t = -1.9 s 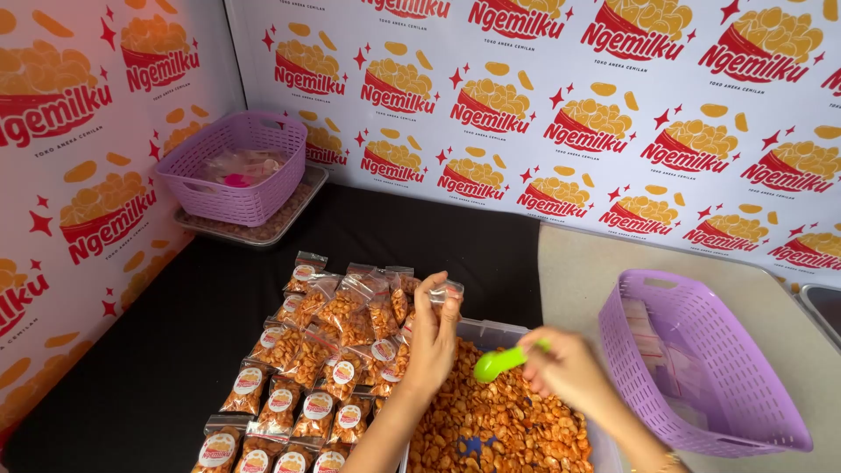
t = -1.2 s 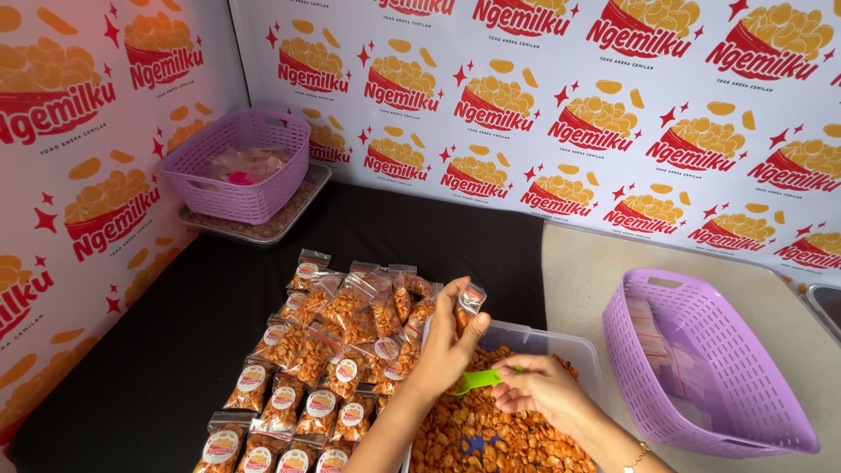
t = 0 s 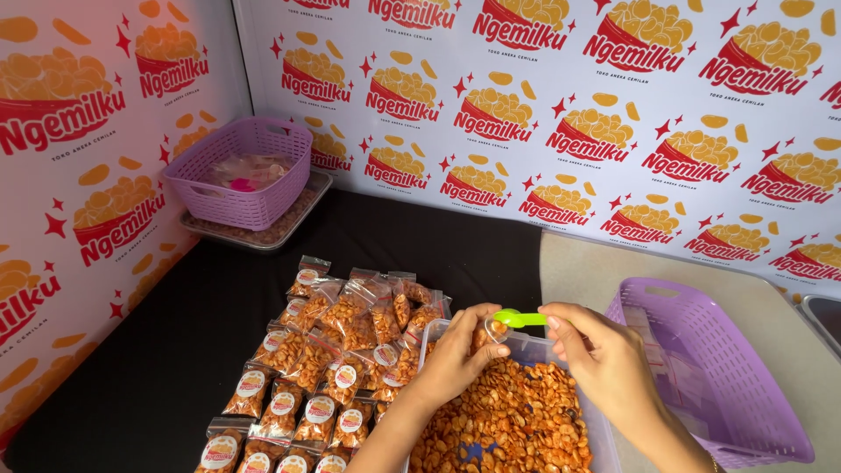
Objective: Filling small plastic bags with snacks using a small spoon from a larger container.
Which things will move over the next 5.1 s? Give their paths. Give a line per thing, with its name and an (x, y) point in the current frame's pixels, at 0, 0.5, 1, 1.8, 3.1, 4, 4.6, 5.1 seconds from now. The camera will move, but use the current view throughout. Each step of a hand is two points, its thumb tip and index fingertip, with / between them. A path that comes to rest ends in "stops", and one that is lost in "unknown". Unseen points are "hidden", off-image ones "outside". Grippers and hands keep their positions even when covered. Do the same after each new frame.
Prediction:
small green plastic spoon: (518, 318) (516, 332) (508, 352) (503, 358) (483, 338) (552, 334) (591, 463) outside
small clear zip bag: (493, 334) (491, 339) (458, 317) (468, 321) (481, 345) (496, 351) (528, 353) (540, 385)
left hand: (506, 348)/(495, 309) (510, 353)/(504, 315) (484, 321)/(464, 297) (494, 331)/(476, 308) (509, 353)/(502, 328) (518, 369)/(516, 341) (526, 306)/(557, 327) (541, 336)/(570, 348)
right hand: (557, 330)/(545, 313) (556, 339)/(533, 330) (539, 349)/(526, 338) (544, 347)/(531, 348) (543, 342)/(520, 334) (560, 343)/(552, 329) (601, 454)/(606, 445) (594, 468)/(618, 445)

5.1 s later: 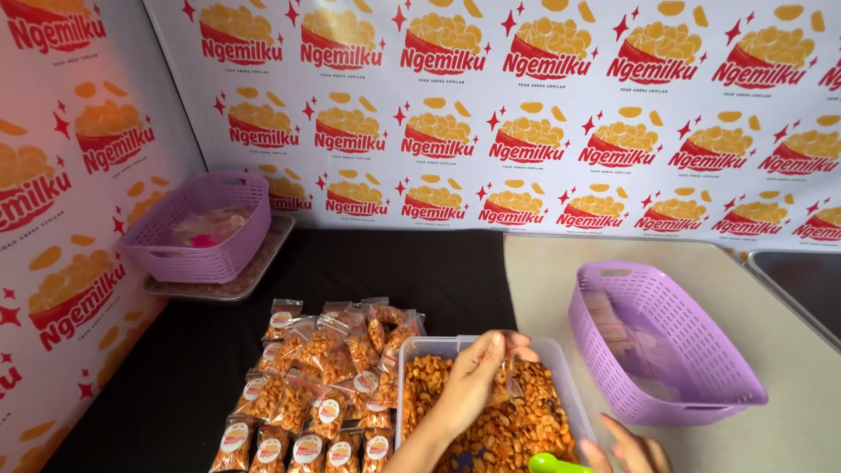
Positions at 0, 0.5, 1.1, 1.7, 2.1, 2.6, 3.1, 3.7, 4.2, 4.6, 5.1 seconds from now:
small clear zip bag: (505, 380) (515, 396) (555, 408) (556, 426) (552, 424) (550, 421) (551, 428) (547, 428) (548, 434) (539, 432) (542, 429)
left hand: (497, 334)/(528, 340) (498, 343)/(546, 363) (559, 446)/(563, 422) (554, 418)/(562, 405) (553, 411)/(557, 406) (559, 417)/(555, 409) (551, 419)/(558, 415) (543, 427)/(551, 422) (543, 431)/(550, 423) (546, 424)/(541, 419) (521, 405)/(544, 404)
right hand: (580, 450)/(598, 423) (539, 433)/(531, 429) (578, 430)/(578, 412) (579, 430)/(576, 421) (572, 429)/(573, 424) (570, 434)/(571, 426) (571, 437)/(574, 431) (562, 436)/(568, 429) (564, 438)/(571, 436) (560, 439)/(570, 436) (576, 439)/(575, 445)

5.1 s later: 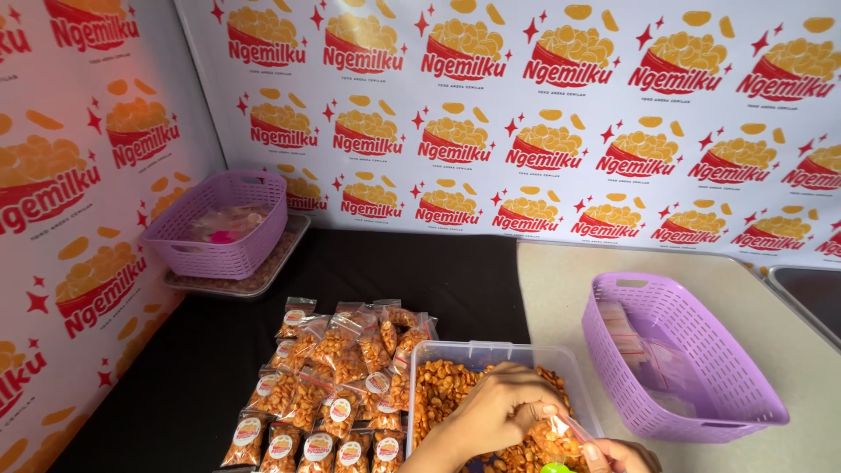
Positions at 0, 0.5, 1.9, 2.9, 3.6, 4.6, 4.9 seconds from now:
small clear zip bag: (557, 439) (555, 437) (400, 321) stops
small clear zip bag: hidden hidden hidden (658, 368) (553, 385) (538, 410) (529, 404)
left hand: (537, 414)/(561, 413) (547, 417)/(552, 415) (419, 330)/(410, 320) (497, 361)/(507, 357) (525, 396)/(530, 390) (552, 440)/(550, 393) (546, 412)/(538, 401)
right hand: (590, 452)/(588, 458) (585, 448)/(590, 443) (665, 413)/(663, 395) (686, 382)/(680, 387) (570, 383)/(574, 374) (550, 414)/(539, 406) (542, 428)/(536, 412)

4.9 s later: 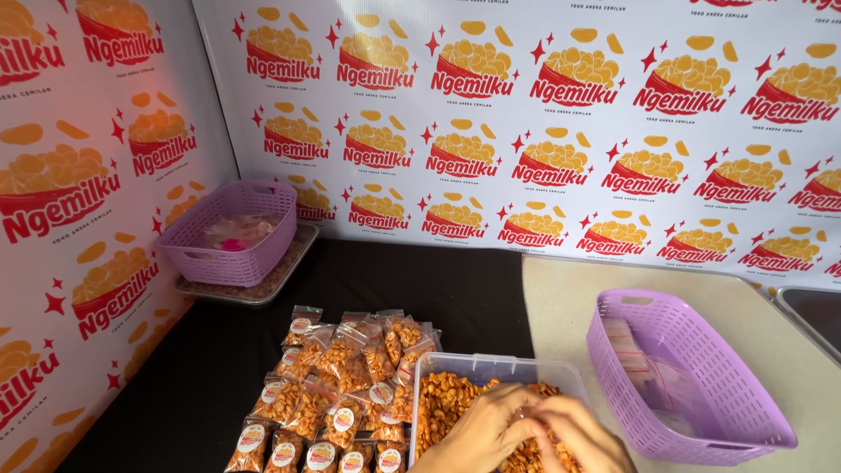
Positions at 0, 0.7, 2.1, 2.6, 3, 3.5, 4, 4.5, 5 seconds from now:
small green plastic spoon: hidden outside (527, 409) (520, 376) (523, 335) (501, 391) (483, 436) (544, 362) (503, 352)
small clear zip bag: (531, 418) (484, 361) (483, 366) (496, 385) (485, 363) (475, 359) (478, 356) (483, 361) (486, 365)
left hand: (547, 425)/(540, 414) (478, 361)/(495, 347) (469, 365)/(496, 357) (499, 391)/(503, 388) (493, 372)/(492, 344) (475, 367)/(481, 337) (489, 367)/(476, 332) (497, 372)/(486, 338) (501, 376)/(492, 340)
right hand: (544, 442)/(537, 426) outside/(579, 467) (541, 426)/(526, 412) (529, 382)/(517, 370) (557, 355)/(540, 336) (474, 434)/(463, 428) (490, 444)/(478, 434) (567, 370)/(553, 357) (534, 361)/(522, 348)

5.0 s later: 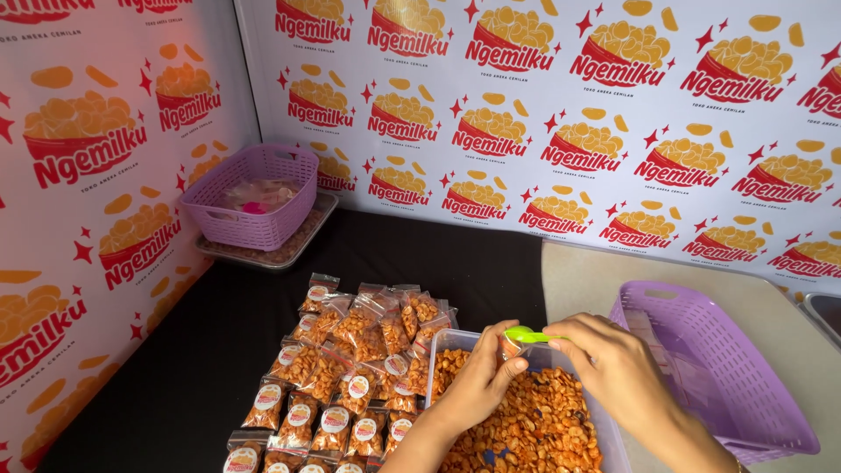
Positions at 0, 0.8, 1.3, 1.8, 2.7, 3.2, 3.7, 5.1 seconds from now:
small green plastic spoon: (530, 336) (477, 458) (505, 433) (554, 335) (548, 378) outside (496, 455) (525, 343)
small clear zip bag: (510, 348) (493, 333) (498, 333) (508, 343) (488, 330) (491, 332) (494, 332) (509, 351)
left hand: (526, 360)/(517, 324) (507, 342)/(494, 312) (512, 345)/(499, 314) (522, 358)/(513, 322) (495, 334)/(493, 311) (498, 338)/(494, 313) (501, 340)/(497, 312) (516, 358)/(521, 326)
right hand: (561, 348)/(550, 334) (487, 460)/(478, 459) (524, 429)/(516, 426) (577, 339)/(565, 330) (573, 388)/(565, 378) outside (518, 444)/(510, 447) (559, 347)/(549, 344)

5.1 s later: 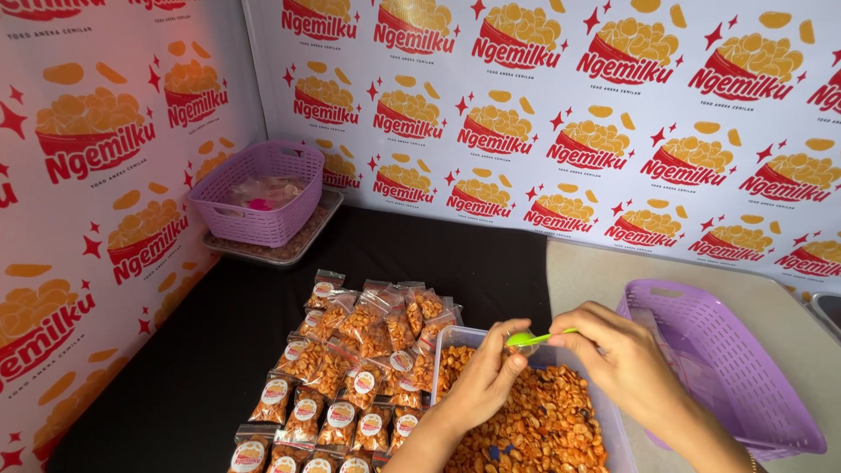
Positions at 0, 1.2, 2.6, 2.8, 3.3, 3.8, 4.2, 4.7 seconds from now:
small green plastic spoon: (531, 339) (477, 467) (534, 328) (535, 336) (532, 352) (532, 342) (576, 324) (605, 455)
small clear zip bag: (515, 347) (486, 323) (515, 346) (516, 348) (514, 371) stops
left hand: (522, 354)/(527, 322) (496, 330)/(487, 302) (526, 352)/(522, 319) (514, 348)/(527, 327) (542, 379)/(538, 344) (536, 368)/(539, 343) (521, 352)/(531, 335) (505, 344)/(535, 340)
right hand: (565, 343)/(555, 340) (490, 458)/(486, 466) (571, 329)/(558, 319) (577, 337)/(563, 328) (569, 345)/(558, 339) (569, 343)/(558, 337) (616, 337)/(611, 314) (620, 456)/(621, 442)

